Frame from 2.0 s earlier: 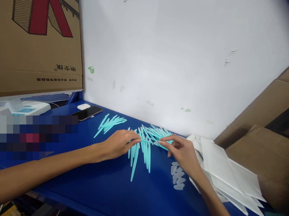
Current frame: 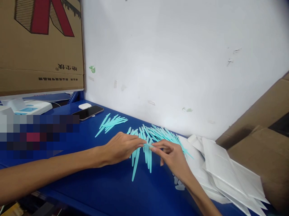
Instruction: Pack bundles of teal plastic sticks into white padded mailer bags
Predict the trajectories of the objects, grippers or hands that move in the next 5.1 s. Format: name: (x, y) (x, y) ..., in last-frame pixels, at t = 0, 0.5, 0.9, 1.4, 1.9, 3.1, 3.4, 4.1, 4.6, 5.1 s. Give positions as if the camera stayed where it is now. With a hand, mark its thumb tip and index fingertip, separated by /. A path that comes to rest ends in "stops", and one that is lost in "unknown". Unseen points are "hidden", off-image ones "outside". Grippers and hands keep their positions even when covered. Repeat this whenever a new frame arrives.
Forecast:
teal plastic stick: (143, 143) (125, 139) (125, 139) (128, 142) hidden hidden hidden hidden hidden hidden
teal plastic stick: hidden hidden hidden hidden hidden hidden hidden hidden (120, 120) (135, 126)
clear plastic cap: (149, 146) (130, 129) (130, 129) hidden hidden hidden hidden hidden hidden hidden
clear plastic cap: hidden hidden hidden hidden hidden hidden hidden hidden (175, 167) (176, 143)
left hand: (140, 144)/(147, 142) (121, 126)/(124, 124) (122, 131)/(124, 132) (132, 137)/(132, 133) (137, 141)/(139, 138) (137, 143)/(140, 141) (135, 137)/(137, 135) (118, 123)/(117, 120) (116, 122)/(116, 126) (131, 126)/(131, 129)
right hand: (153, 145)/(152, 146) (171, 136)/(171, 132) (166, 145)/(171, 133) (163, 145)/(168, 134) (162, 145)/(166, 134) (171, 139)/(168, 134) (176, 137)/(175, 138) (180, 164)/(179, 166) (176, 166)/(175, 167) (178, 142)/(175, 141)

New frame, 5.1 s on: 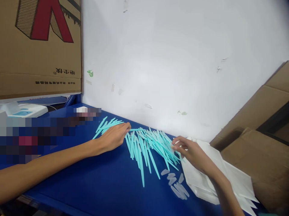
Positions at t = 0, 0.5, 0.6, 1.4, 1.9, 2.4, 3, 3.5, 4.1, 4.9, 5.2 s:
teal plastic stick: (132, 130) (144, 140) (143, 140) (142, 144) (135, 139) (122, 144) stops
teal plastic stick: hidden hidden hidden hidden hidden hidden (117, 125) (132, 129) (144, 139) (144, 142) (142, 145)
clear plastic cap: (172, 146) (161, 140) (159, 141) (152, 146) (142, 138) (122, 133) (122, 133) hidden hidden hidden hidden
clear plastic cap: (165, 172) (165, 172) (165, 172) (165, 172) (165, 172) (165, 172) (164, 171) (163, 143) (160, 140) (156, 142) (151, 146)
left hand: (128, 130)/(129, 133) (136, 139)/(135, 143) (136, 139)/(135, 143) (137, 143)/(136, 148) (134, 144)/(133, 143) (121, 127)/(117, 129) (111, 125)/(113, 125) (125, 129)/(127, 132) (136, 141)/(133, 147) (138, 144)/(136, 150) (138, 147)/(135, 153)
right hand: (173, 145)/(171, 144) (164, 138)/(164, 137) (162, 139)/(163, 138) (154, 146)/(156, 149) (156, 143)/(154, 138) (162, 146)/(160, 148) (163, 171)/(164, 170) (163, 144)/(164, 146) (163, 139)/(167, 140) (158, 142)/(163, 146) (153, 146)/(158, 149)

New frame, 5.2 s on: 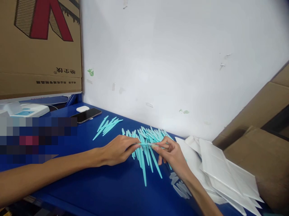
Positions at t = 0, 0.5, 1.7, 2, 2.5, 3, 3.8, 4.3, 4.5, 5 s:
teal plastic stick: (144, 144) (125, 133) (123, 142) (123, 142) (123, 142) hidden hidden hidden hidden hidden
teal plastic stick: hidden hidden (118, 125) (118, 124) (121, 122) (142, 139) (144, 144) (142, 148) (144, 145) (132, 139)
clear plastic cap: (152, 145) (129, 131) (128, 131) (128, 131) (128, 131) hidden hidden hidden hidden hidden
clear plastic cap: hidden hidden hidden hidden (166, 161) (156, 152) (154, 147) (149, 150) (152, 146) hidden
left hand: (139, 147)/(136, 152) (123, 130)/(117, 137) (117, 125)/(114, 125) (117, 125)/(114, 125) (119, 124)/(117, 124) (136, 140)/(138, 139) (137, 144)/(140, 143) (139, 149)/(141, 149) (139, 146)/(142, 144) (133, 139)/(133, 139)
right hand: (154, 145)/(159, 149) (163, 138)/(161, 140) (172, 173)/(170, 168) (174, 181)/(172, 174) (167, 162)/(172, 165) (158, 152)/(157, 153) (157, 149)/(154, 150) (151, 151)/(147, 152) (157, 144)/(153, 146) (158, 152)/(160, 156)

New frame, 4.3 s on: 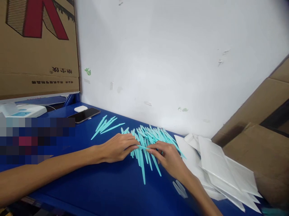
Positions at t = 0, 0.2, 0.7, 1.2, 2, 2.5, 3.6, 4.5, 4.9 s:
teal plastic stick: (140, 146) (142, 144) (131, 138) (126, 144) (126, 144) hidden hidden hidden hidden
teal plastic stick: (113, 128) (113, 128) (113, 128) (117, 127) (137, 132) (143, 140) (131, 132) (121, 151) (123, 157)
clear plastic cap: (147, 149) (151, 144) hidden hidden hidden hidden hidden hidden hidden
left hand: (138, 148)/(140, 148) (137, 144)/(140, 143) (132, 138)/(131, 138) (112, 127)/(113, 130) (132, 132)/(135, 133) (134, 138)/(137, 139) (130, 134)/(130, 134) (131, 143)/(123, 145) (132, 145)/(122, 149)
right hand: (149, 149)/(145, 151) (156, 143)/(151, 145) (157, 151)/(159, 154) (157, 151)/(158, 151) (160, 144)/(160, 146) (157, 145)/(156, 146) (161, 141)/(157, 139) (174, 189)/(174, 182) (170, 178)/(170, 176)

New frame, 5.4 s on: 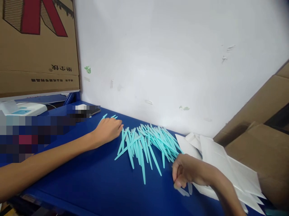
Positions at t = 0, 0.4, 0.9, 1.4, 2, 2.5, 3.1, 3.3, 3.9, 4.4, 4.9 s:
teal plastic stick: hidden (112, 119) (114, 120) (141, 130) (147, 136) (147, 136) (145, 142) (143, 145) (124, 131) (117, 145) (117, 145)
clear plastic cap: hidden (171, 174) (160, 152) (158, 139) (161, 137) (158, 137) (152, 143) (148, 145) (132, 138) (119, 133) (119, 133)
left hand: (122, 125)/(116, 130) (111, 123)/(108, 122) (110, 122)/(110, 124) (133, 129)/(133, 133) (136, 136)/(137, 139) (136, 137)/(137, 140) (136, 142)/(137, 147) (138, 145)/(140, 145) (123, 128)/(117, 134) (109, 123)/(107, 122) (109, 125)/(108, 125)
right hand: (177, 187)/(175, 186) (169, 169)/(170, 174) (160, 149)/(155, 152) (164, 136)/(163, 138) (163, 135)/(164, 139) (163, 135)/(163, 139) (154, 141)/(157, 147) (152, 143)/(152, 146) (157, 144)/(151, 140) (159, 144)/(152, 143) (169, 144)/(169, 147)

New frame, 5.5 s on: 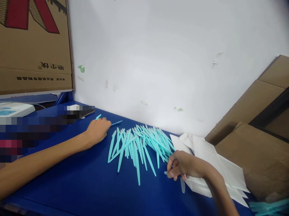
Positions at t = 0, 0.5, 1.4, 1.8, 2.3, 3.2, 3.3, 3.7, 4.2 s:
teal plastic stick: (112, 124) (135, 128) (145, 137) (145, 138) (143, 138) (142, 140) (142, 141) (141, 143) (137, 152)
clear plastic cap: (168, 173) (159, 141) (161, 136) (162, 136) (160, 138) (158, 140) (158, 140) (153, 143) (148, 146)
left hand: (103, 127)/(106, 129) (126, 129)/(125, 133) (134, 139)/(134, 143) (135, 140)/(135, 143) (134, 139)/(134, 143) (134, 137)/(133, 143) (134, 138)/(132, 144) (134, 141)/(133, 146) (137, 154)/(136, 155)
right hand: (166, 175)/(170, 176) (160, 140)/(159, 138) (163, 137)/(166, 139) (164, 137)/(165, 142) (164, 138)/(165, 144) (166, 141)/(163, 148) (167, 141)/(162, 148) (161, 144)/(155, 150) (157, 147)/(151, 153)

